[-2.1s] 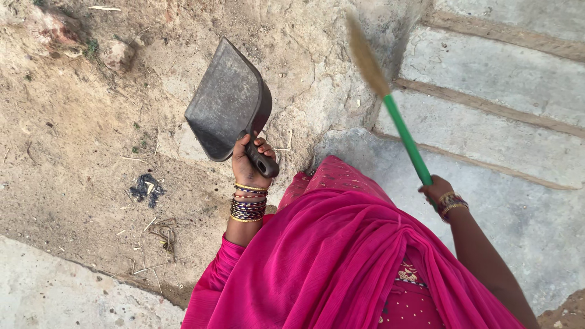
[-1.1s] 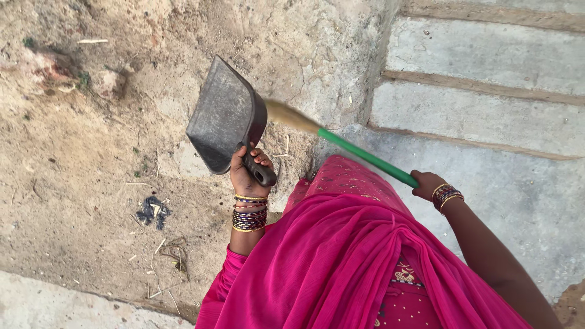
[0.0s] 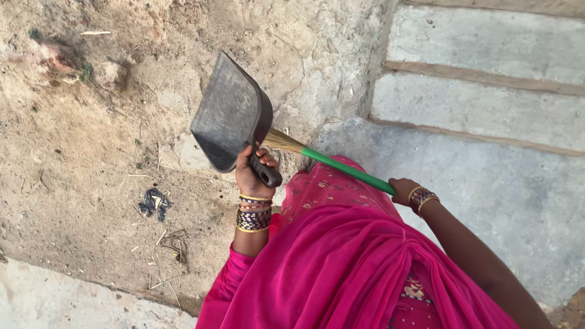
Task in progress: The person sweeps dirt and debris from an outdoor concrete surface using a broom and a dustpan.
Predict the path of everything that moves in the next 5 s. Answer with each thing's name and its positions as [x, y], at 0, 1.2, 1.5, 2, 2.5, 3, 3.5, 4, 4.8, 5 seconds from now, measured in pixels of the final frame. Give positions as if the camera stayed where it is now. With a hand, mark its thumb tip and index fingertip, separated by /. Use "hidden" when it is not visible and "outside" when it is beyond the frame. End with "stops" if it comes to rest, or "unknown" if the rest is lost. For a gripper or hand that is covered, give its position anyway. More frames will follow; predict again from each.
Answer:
dark gray dustpan: [232, 116] [358, 75] [375, 77] [251, 72] [174, 118] [367, 88] [325, 97] [312, 106] [294, 103] [276, 106]
grass broom with green handle: [311, 153] [466, 175] [419, 148] [416, 89] [326, 70] [422, 177] [498, 183] [492, 137] [452, 148] [451, 148]
left hand: [248, 148]/[255, 145] [344, 115]/[350, 117] [356, 115]/[361, 118] [253, 106]/[264, 105] [183, 147]/[193, 143] [349, 124]/[355, 127] [331, 134]/[335, 136] [322, 144]/[325, 145] [305, 137]/[310, 137] [289, 137]/[295, 136]
right hand: [393, 198]/[392, 189] [409, 261]/[415, 261] [391, 252]/[401, 249] [445, 190]/[453, 186] [387, 152]/[395, 142] [394, 261]/[397, 260] [443, 252]/[445, 252] [447, 229]/[451, 230] [431, 223]/[430, 224] [427, 222]/[427, 223]

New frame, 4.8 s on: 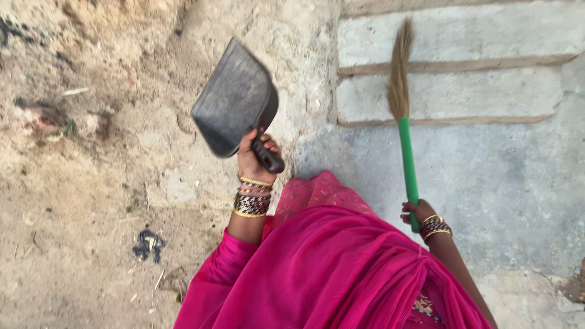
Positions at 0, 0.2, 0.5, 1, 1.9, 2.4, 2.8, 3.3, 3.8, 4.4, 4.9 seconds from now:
dark gray dustpan: [236, 101] [220, 106] [208, 113] [210, 114] [214, 113] [213, 117] [200, 124] [159, 126] [131, 131] [119, 172] [122, 157]
grass broom with green handle: [404, 126] [403, 126] [403, 126] [403, 128] [406, 122] [387, 94] [337, 112] [291, 170] [299, 79] [255, 137] [283, 62]
left hand: [253, 131]/[259, 131] [237, 133]/[244, 132] [226, 138]/[233, 135] [228, 139]/[235, 137] [231, 139]/[237, 136] [231, 141]/[238, 140] [218, 147]/[225, 145] [178, 146]/[185, 143] [153, 152]/[160, 148] [140, 188]/[146, 183] [145, 174]/[151, 169]
right hand: [402, 201]/[403, 203] [398, 200]/[400, 203] [398, 202]/[401, 203] [400, 203]/[403, 206] [403, 205]/[406, 210] [400, 195]/[404, 200] [376, 176]/[387, 180] [371, 190]/[379, 185] [332, 135]/[340, 139] [323, 152]/[329, 144] [335, 117]/[345, 116]

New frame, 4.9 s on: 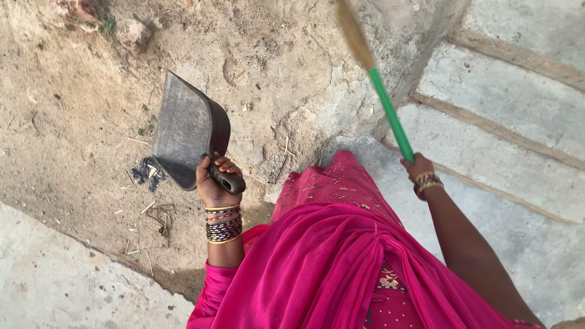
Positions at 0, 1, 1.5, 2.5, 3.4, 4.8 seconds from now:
dark gray dustpan: [190, 133] [212, 124] [209, 139] [180, 101] [194, 67] [175, 70]
grass broom with green handle: [376, 78] [367, 67] [355, 62] [309, 85] [291, 86] [311, 35]
left hand: [207, 159]/[214, 155] [231, 152]/[238, 146] [232, 164]/[239, 158] [204, 127]/[211, 123] [217, 93]/[225, 91] [199, 96]/[207, 92]
right hand: [400, 160]/[409, 161] [411, 129]/[422, 124] [422, 119]/[433, 111] [388, 125]/[395, 116] [376, 117]/[380, 108] [396, 97]/[398, 85]

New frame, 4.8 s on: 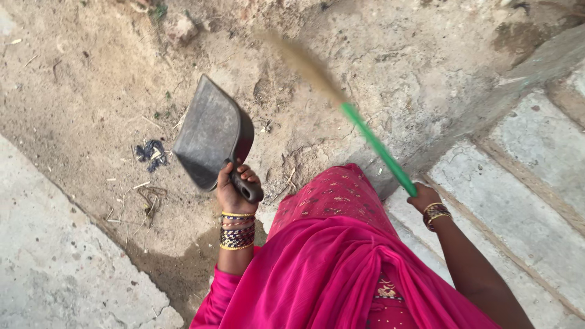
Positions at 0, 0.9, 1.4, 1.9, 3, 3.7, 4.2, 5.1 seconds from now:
dark gray dustpan: [214, 136] [193, 158] [185, 172] [183, 182] [187, 183] [180, 181] [173, 185] [164, 203]
grass broom with green handle: [348, 111] [309, 137] [398, 105] [323, 103] [320, 109] [303, 118] [298, 101] [266, 107]
left hand: [229, 165]/[236, 161] [210, 184]/[217, 179] [204, 196]/[211, 191] [203, 206]/[210, 200] [204, 209]/[212, 203] [197, 206]/[204, 201] [193, 210]/[200, 205] [186, 226]/[193, 220]
right hand: [405, 199]/[410, 187] [387, 199]/[385, 187] [386, 167]/[388, 173] [361, 159]/[369, 152] [358, 167]/[367, 159] [354, 171]/[361, 162] [334, 156]/[344, 148] [334, 148]/[341, 139]

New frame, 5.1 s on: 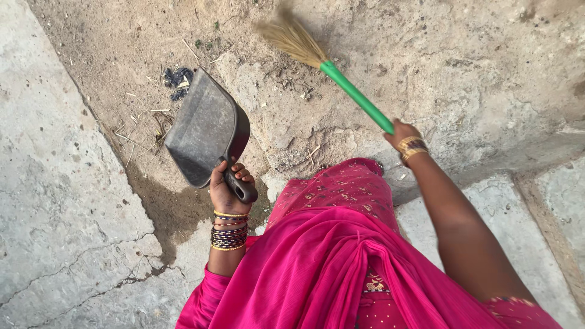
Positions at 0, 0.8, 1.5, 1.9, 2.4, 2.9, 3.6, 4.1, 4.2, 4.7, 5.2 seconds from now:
dark gray dustpan: [208, 132] [218, 135] [218, 134] [230, 124] [237, 115] [238, 110] [226, 117] [237, 108] [239, 104] [262, 98] [263, 108]
grass broom with green handle: [329, 69] [324, 64] [331, 75] [347, 92] [356, 90] [350, 92] [368, 71] [353, 125] [368, 123] [427, 150] [355, 150]
left hand: [223, 163]/[231, 159] [232, 166]/[239, 163] [232, 166]/[240, 162] [241, 158]/[249, 154] [247, 149]/[255, 145] [249, 145]/[257, 144] [238, 149]/[246, 146] [247, 141]/[255, 138] [248, 138]/[256, 135] [265, 132]/[274, 132] [271, 141]/[277, 141]
right hand: [385, 137]/[394, 130] [382, 139]/[391, 134] [392, 144]/[402, 135] [383, 158]/[386, 149] [407, 180]/[412, 167] [405, 176]/[409, 163] [408, 169]/[416, 154] [406, 203]/[409, 192] [417, 214]/[423, 200] [411, 208]/[414, 215] [386, 226]/[390, 217]

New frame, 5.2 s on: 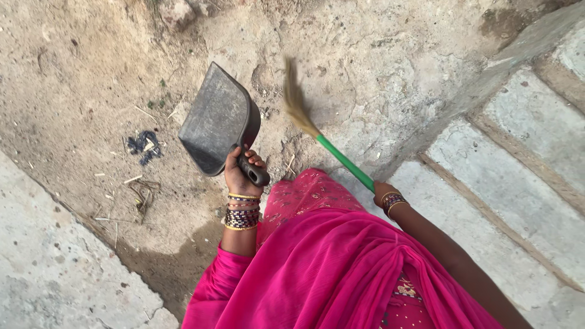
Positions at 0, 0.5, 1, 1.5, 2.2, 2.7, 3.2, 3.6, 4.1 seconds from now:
dark gray dustpan: [220, 122] [237, 145] [204, 202] [166, 198] [100, 205] [92, 193] [71, 192] [68, 185] [57, 178]
grass broom with green handle: [322, 140] [343, 156] [315, 208] [312, 162] [238, 187] [234, 192] [254, 151] [238, 154] [260, 160]
left hand: [238, 149]/[244, 147] [256, 173]/[261, 172] [221, 229]/[227, 226] [180, 229]/[188, 225] [112, 226]/[119, 224] [105, 219]/[114, 216] [85, 215]/[95, 212] [81, 208]/[91, 206] [72, 205]/[82, 201]
right hand: [376, 196]/[376, 187] [394, 235]/[401, 222] [373, 269]/[373, 257] [342, 241]/[354, 235] [272, 257]/[278, 248] [283, 273]/[287, 263] [268, 213]/[280, 213] [270, 208]/[278, 204] [278, 233]/[291, 231]

